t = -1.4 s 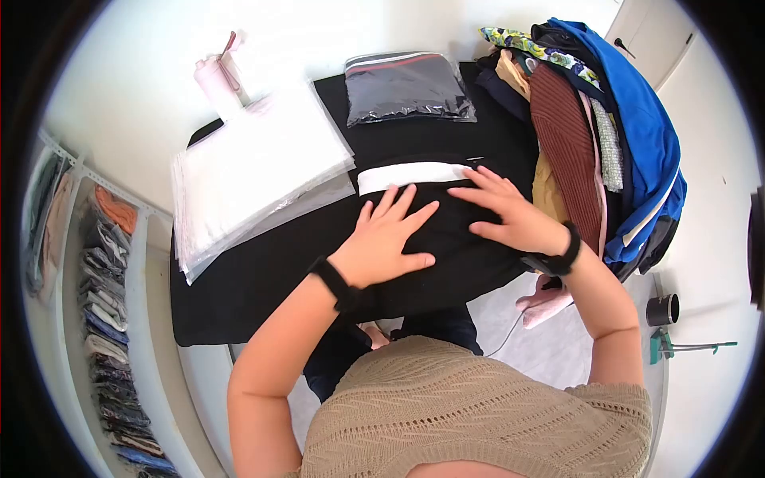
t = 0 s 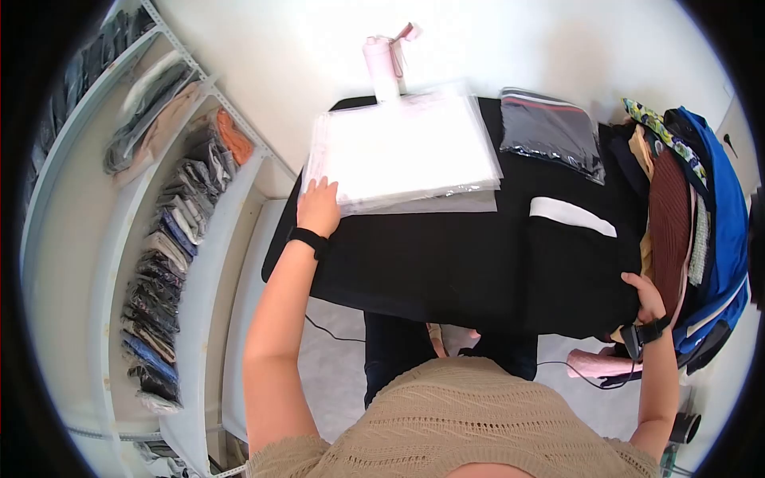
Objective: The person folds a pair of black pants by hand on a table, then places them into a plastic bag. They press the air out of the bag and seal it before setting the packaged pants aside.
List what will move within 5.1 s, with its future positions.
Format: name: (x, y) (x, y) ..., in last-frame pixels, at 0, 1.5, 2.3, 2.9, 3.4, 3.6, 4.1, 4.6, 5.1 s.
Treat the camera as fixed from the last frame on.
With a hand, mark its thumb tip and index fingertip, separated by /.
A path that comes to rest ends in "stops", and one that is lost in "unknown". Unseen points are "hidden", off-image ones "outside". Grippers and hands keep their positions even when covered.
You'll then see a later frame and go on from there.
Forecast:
black pants with white waistband: (580, 269) (575, 272) (574, 277) (569, 284) (586, 285) (584, 288) (585, 300) (561, 300) (493, 292)
clear plastic bag: (412, 202) (345, 232) (436, 242) (436, 242) (436, 242) (436, 242) (436, 242) (426, 241) (425, 230)
left hand: (334, 199)/(334, 191) (411, 216)/(402, 186) (549, 276)/(532, 257) (549, 282)/(542, 256) (590, 327)/(601, 258) (603, 335)/(606, 271) (461, 303)/(476, 282) (389, 293)/(397, 271) (396, 268)/(411, 237)
right hand: (627, 274)/(617, 270) (625, 277)/(617, 269) (629, 273)/(615, 275) (621, 295)/(608, 289) (606, 294)/(597, 278) (616, 277)/(598, 280) (602, 302)/(589, 291) (585, 311)/(575, 277) (509, 317)/(509, 275)

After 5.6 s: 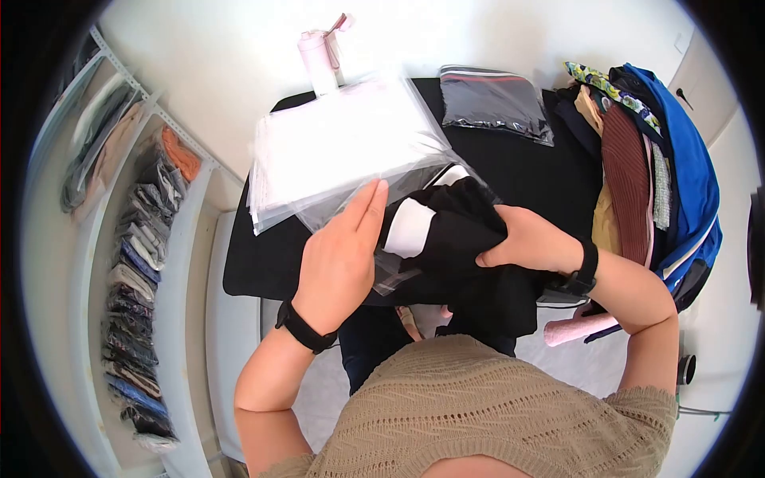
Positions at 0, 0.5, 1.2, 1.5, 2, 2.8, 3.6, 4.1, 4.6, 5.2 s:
black pants with white waistband: (464, 249) (426, 206) (470, 189) (486, 210) (470, 233) (461, 253) (465, 249) (462, 250) (452, 240) (529, 241)
clear plastic bag: (388, 197) (418, 162) (474, 164) (483, 191) (464, 215) (460, 239) (463, 236) (460, 236) (454, 229) (529, 229)
left hand: (357, 237)/(383, 185) (458, 309)/(508, 268) (403, 264)/(415, 218) (424, 299)/(425, 258) (436, 331)/(412, 284) (415, 335)/(397, 296) (419, 338)/(413, 343) (436, 342)/(428, 345) (459, 352)/(455, 351) (474, 323)/(466, 326)
right hand: (479, 260)/(484, 229) (462, 238)/(449, 205) (490, 216)/(481, 192) (501, 218)/(497, 196) (473, 222)/(498, 187) (477, 339)/(471, 334) (498, 279)/(482, 282) (498, 263)/(472, 260) (487, 248)/(467, 243) (539, 257)/(523, 252)

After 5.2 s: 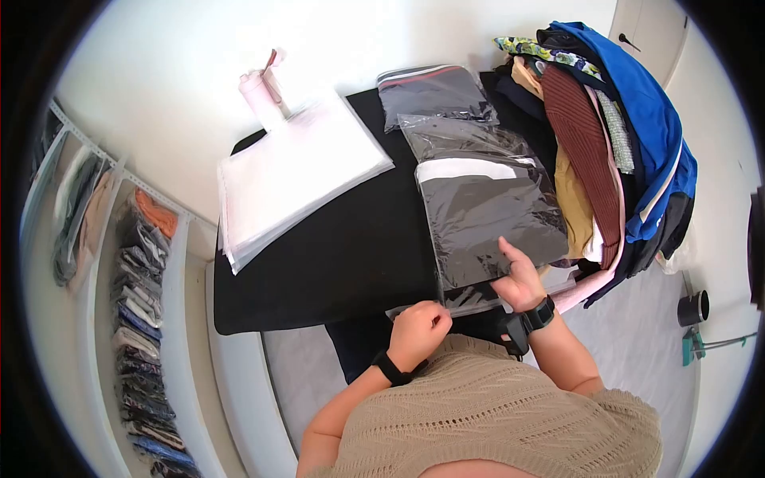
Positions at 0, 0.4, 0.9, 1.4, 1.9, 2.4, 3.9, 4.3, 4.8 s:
black pants with white waistband: (488, 221) (467, 210) (478, 203) (505, 199) (484, 199) (485, 196) (467, 203) (469, 198) (473, 192)
clear plastic bag: (484, 209) (468, 203) (480, 199) (502, 195) (490, 197) (495, 192) (466, 227) (466, 222) (471, 214)
left hand: (448, 313)/(441, 318) (451, 313)/(440, 319) (525, 273)/(510, 262) (541, 235)/(540, 227) (529, 233)/(528, 229) (539, 275)/(537, 265) (377, 273)/(373, 259) (407, 234)/(393, 223) (390, 265)/(407, 219)
right hand: (500, 234)/(484, 233) (478, 218)/(463, 221) (487, 223)/(478, 225) (536, 239)/(529, 225) (506, 228)/(500, 213) (501, 205)/(485, 216) (583, 254)/(569, 264) (525, 227)/(533, 220) (540, 255)/(541, 223)

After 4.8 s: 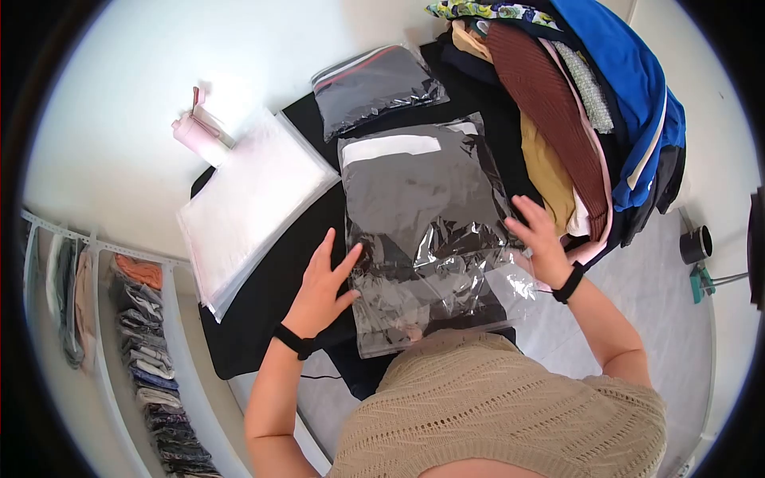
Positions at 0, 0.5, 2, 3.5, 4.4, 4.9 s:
clear plastic bag: (427, 221) (429, 208) (425, 207) (417, 200) (422, 189) (420, 188)
left hand: (353, 291)/(357, 244) (306, 225)/(323, 209) (363, 262)/(379, 270) (339, 239)/(352, 252) (429, 246)/(420, 199) (427, 242)/(419, 199)
right hand: (517, 247)/(510, 214) (542, 158)/(521, 144) (532, 216)/(514, 225) (424, 253)/(413, 220) (462, 224)/(451, 190) (461, 218)/(450, 187)

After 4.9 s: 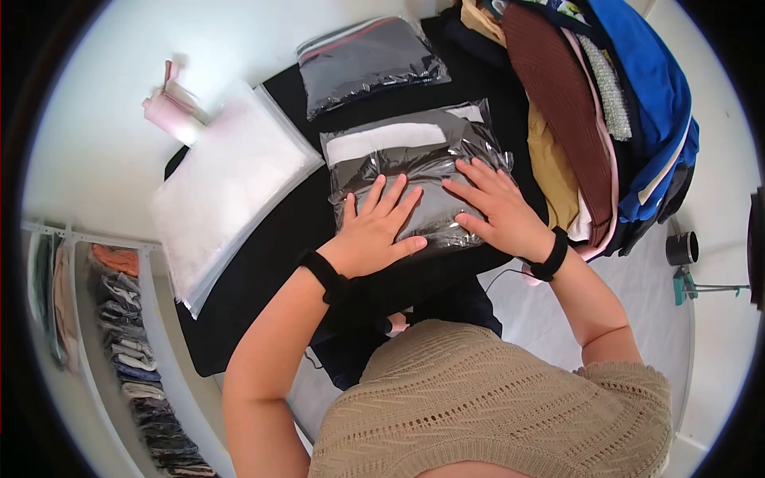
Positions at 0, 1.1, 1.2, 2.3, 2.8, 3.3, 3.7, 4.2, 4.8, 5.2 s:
black pants with white waistband: (416, 182) (415, 180) (415, 181) (418, 184) (415, 188) (416, 184) (412, 179) (416, 187) (409, 173) (398, 155)
clear plastic bag: (416, 182) (415, 180) (415, 181) (418, 184) (415, 188) (416, 184) (412, 179) (416, 187) (409, 170) (398, 152)
left hand: (421, 243)/(414, 193) (407, 210)/(401, 164) unknown
right hand: (461, 219)/(450, 183) (452, 212)/(434, 170) (449, 212)/(433, 172) (442, 186)/(428, 142) (443, 184)/(428, 140) (452, 182)/(436, 128) (498, 230)/(467, 193) (509, 225)/(489, 187) (530, 211)/(517, 144) (489, 170)/(485, 142)

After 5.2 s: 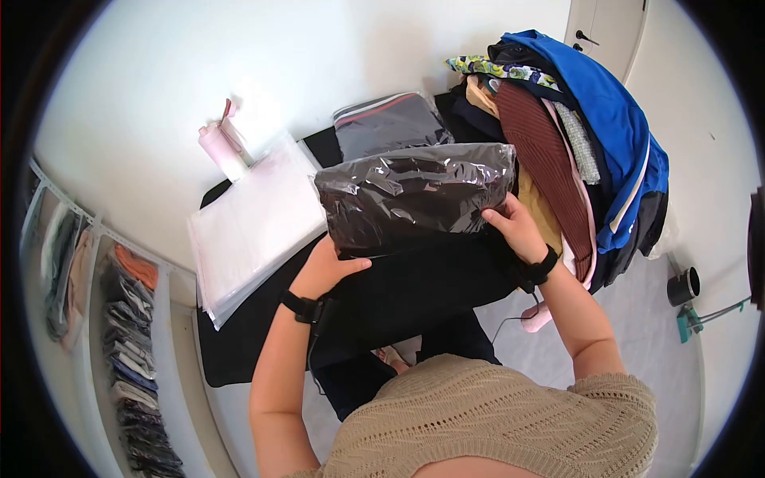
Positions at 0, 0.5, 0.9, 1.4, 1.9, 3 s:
black pants with white waistband: (416, 201) (420, 240) (419, 241) (425, 218) (389, 118) (417, 96)
clear plastic bag: (416, 198) (420, 240) (419, 241) (425, 218) (389, 118) (417, 96)
left hand: (361, 245)/(359, 226) (364, 250)/(361, 251) (367, 275)/(363, 254) (369, 264)/(365, 231) (350, 144)/(337, 130) (367, 217)/(367, 195)
right hand: (482, 214)/(478, 194) (478, 201)/(472, 214) (478, 239)/(472, 226) (490, 211)/(484, 189) (436, 116)/(443, 110) (497, 78)/(505, 65)

